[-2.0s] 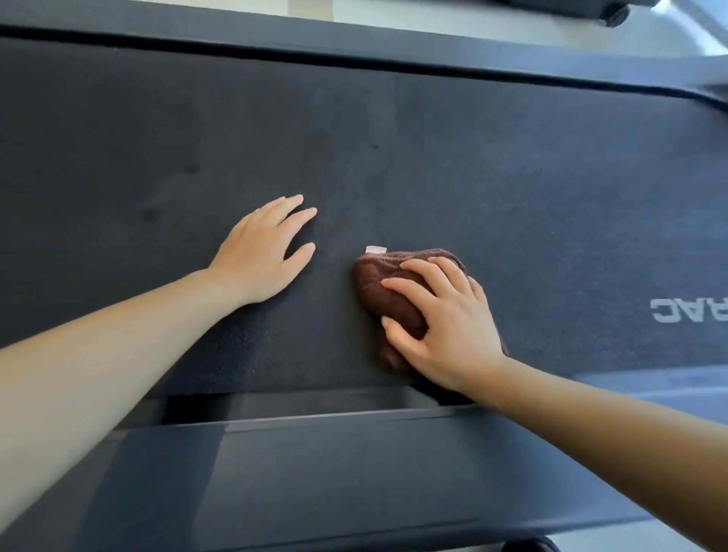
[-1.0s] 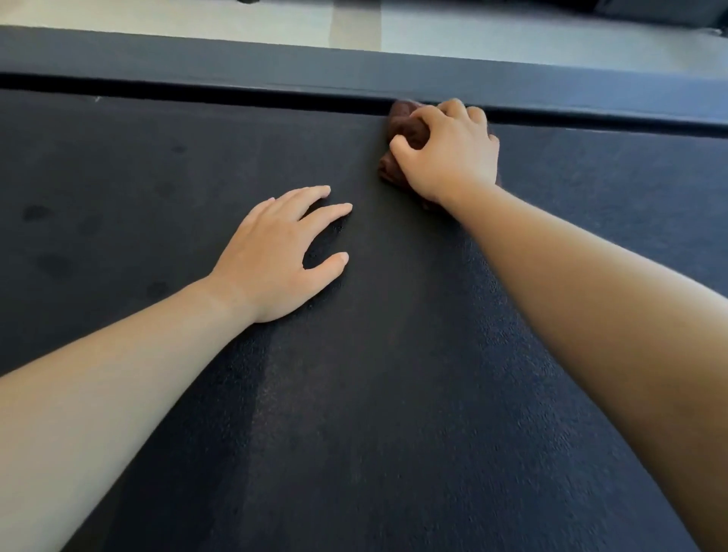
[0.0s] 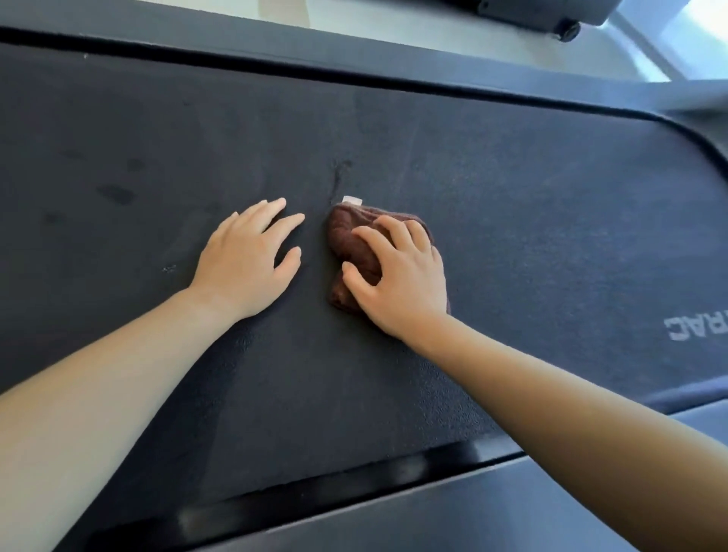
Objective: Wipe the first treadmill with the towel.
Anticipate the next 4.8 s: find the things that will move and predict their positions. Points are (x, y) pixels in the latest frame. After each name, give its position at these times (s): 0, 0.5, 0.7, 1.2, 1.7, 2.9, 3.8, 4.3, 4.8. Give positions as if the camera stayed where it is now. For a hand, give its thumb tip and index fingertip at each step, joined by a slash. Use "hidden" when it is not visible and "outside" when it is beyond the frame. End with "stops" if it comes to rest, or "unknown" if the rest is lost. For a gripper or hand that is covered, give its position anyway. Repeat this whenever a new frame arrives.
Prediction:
brown towel: (371, 253) (333, 153) (325, 134) (334, 181) (321, 103) (281, 267) (238, 327) (161, 328) (192, 163)
left hand: (295, 246)/(299, 211) (265, 217)/(264, 185) (264, 218)/(265, 184) (263, 188)/(263, 157) (257, 166)/(266, 138) (209, 234)/(217, 197) (102, 332)/(128, 279) (86, 298)/(102, 239) (79, 176)/(82, 138)
right hand: (347, 260)/(356, 231) (312, 146)/(319, 133) (308, 129)/(319, 117) (310, 177)/(319, 157) (298, 93)/(311, 84) (251, 270)/(264, 238) (195, 339)/(214, 296) (120, 334)/(151, 288) (155, 155)/(176, 136)

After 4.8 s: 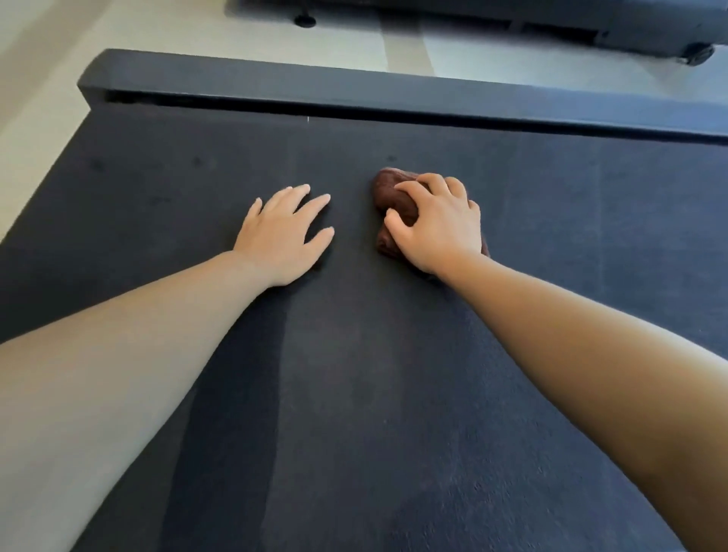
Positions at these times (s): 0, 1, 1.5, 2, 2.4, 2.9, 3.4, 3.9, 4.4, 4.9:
brown towel: (413, 214) (413, 244) (363, 252) (342, 142) (343, 180) (324, 311) (300, 289) (294, 174) (291, 154) (264, 379)
left hand: (328, 227)/(324, 192) (319, 219)/(316, 191) (304, 255)/(299, 211) (304, 219)/(303, 181) (299, 214)/(296, 181) (231, 295)/(239, 253) (224, 296)/(226, 249) (235, 213)/(238, 175) (233, 204)/(236, 169) (213, 241)/(212, 203)
right hand: (390, 208)/(396, 189) (388, 244)/(398, 219) (338, 249)/(345, 221) (319, 132)/(333, 122) (320, 178)/(332, 158) (292, 314)/(301, 279) (269, 293)/(280, 260) (267, 167)/(282, 150) (266, 152)/(284, 134) (220, 396)/(243, 345)

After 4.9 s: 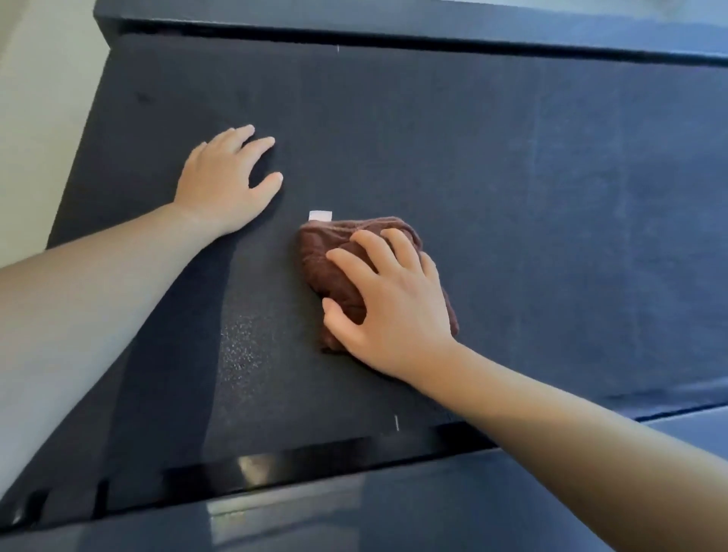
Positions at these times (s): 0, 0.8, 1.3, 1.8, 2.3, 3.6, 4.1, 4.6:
brown towel: (358, 283) (503, 338) (299, 379) (270, 223) (276, 96) (217, 63) (226, 132) (164, 122)
left hand: (276, 172)/(267, 136) (332, 274)/(307, 228) (201, 297)/(208, 249) (204, 239)/(203, 191) (200, 170)/(191, 130) (174, 134)/(155, 94) (148, 128)/(149, 106) (106, 200)/(95, 153)
right hand: (326, 297)/(333, 258) (480, 355)/(465, 310) (258, 388)/(268, 333) (234, 219)/(254, 188) (248, 84)/(266, 73) (183, 50)/(205, 39) (192, 127)/(215, 107) (123, 117)/(145, 93)

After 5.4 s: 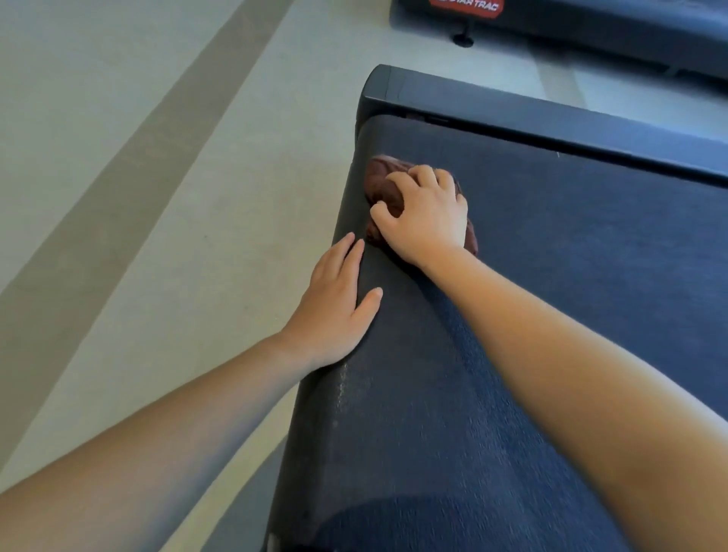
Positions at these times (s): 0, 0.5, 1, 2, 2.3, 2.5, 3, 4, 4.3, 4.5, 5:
brown towel: (405, 203) (399, 273) (413, 301) (422, 442) (396, 380) (391, 480) (367, 356) (484, 420) (484, 485) (488, 506) (458, 502)
left hand: (378, 280)/(361, 232) (354, 374)/(338, 305) (349, 373)/(335, 307) (322, 496)/(322, 422) (313, 507)/(306, 428) (304, 534)/(300, 449) (302, 529)/(299, 448) (356, 543)/(367, 470) (352, 539)/(365, 471) (355, 535)/(367, 466) outside/(348, 469)
right hand: (380, 201)/(390, 180) (372, 268)/(380, 236) (384, 300)/(397, 266) (388, 443)/(402, 385) (362, 378)/(379, 335) (351, 484)/(370, 418) (329, 353)/(346, 311) (460, 418)/(473, 378) (441, 503)/(467, 423) outside/(469, 428) (430, 514)/(441, 450)

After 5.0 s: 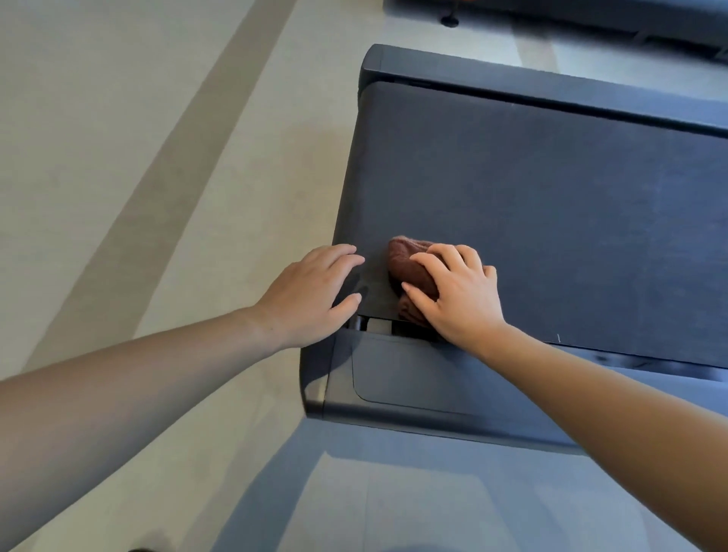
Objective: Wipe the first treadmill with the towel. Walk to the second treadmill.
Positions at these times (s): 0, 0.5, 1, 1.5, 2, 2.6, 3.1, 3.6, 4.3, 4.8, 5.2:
brown towel: (422, 280) (228, 219) hidden hidden hidden hidden outside outside outside outside outside
left hand: (357, 289)/(361, 254) outside/(44, 67) unknown
right hand: (406, 281)/(413, 260) (173, 202)/(225, 172) unknown

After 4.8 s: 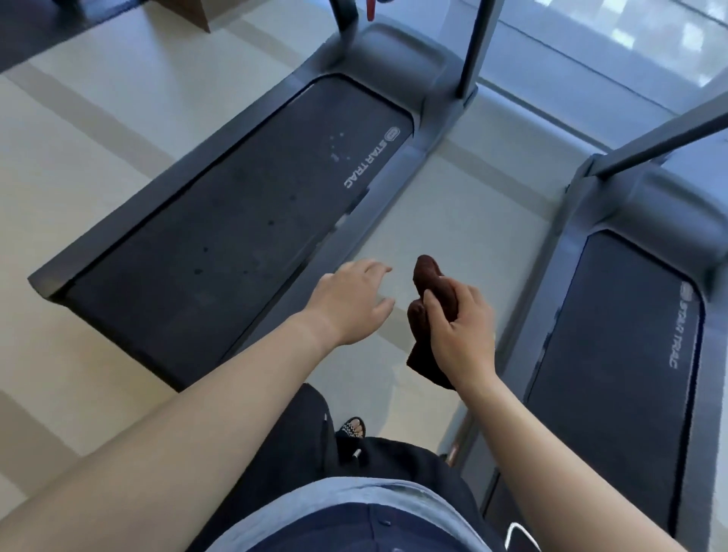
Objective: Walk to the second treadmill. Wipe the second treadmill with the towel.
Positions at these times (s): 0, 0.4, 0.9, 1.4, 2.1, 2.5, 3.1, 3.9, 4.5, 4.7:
brown towel: (435, 315) (389, 208) (456, 150) (534, 103) (460, 105) (410, 142) (400, 133) (392, 127) (391, 121) (386, 114)
left hand: (390, 292)/(389, 261) (355, 195)/(349, 173) (424, 139)/(416, 125) (501, 92)/(485, 85) (442, 103)/(432, 96) (394, 151)/(387, 146) (394, 146)/(386, 143) (382, 130)/(376, 121) stops
right hand: (430, 292)/(432, 279) (380, 190)/(381, 181) (450, 132)/(448, 127) (528, 86)/(522, 83) (455, 95)/(451, 91) (406, 133)/(403, 131) (397, 129)/(394, 126) (388, 127)/(389, 123) (387, 122)/(387, 116) (381, 114)/(381, 108)

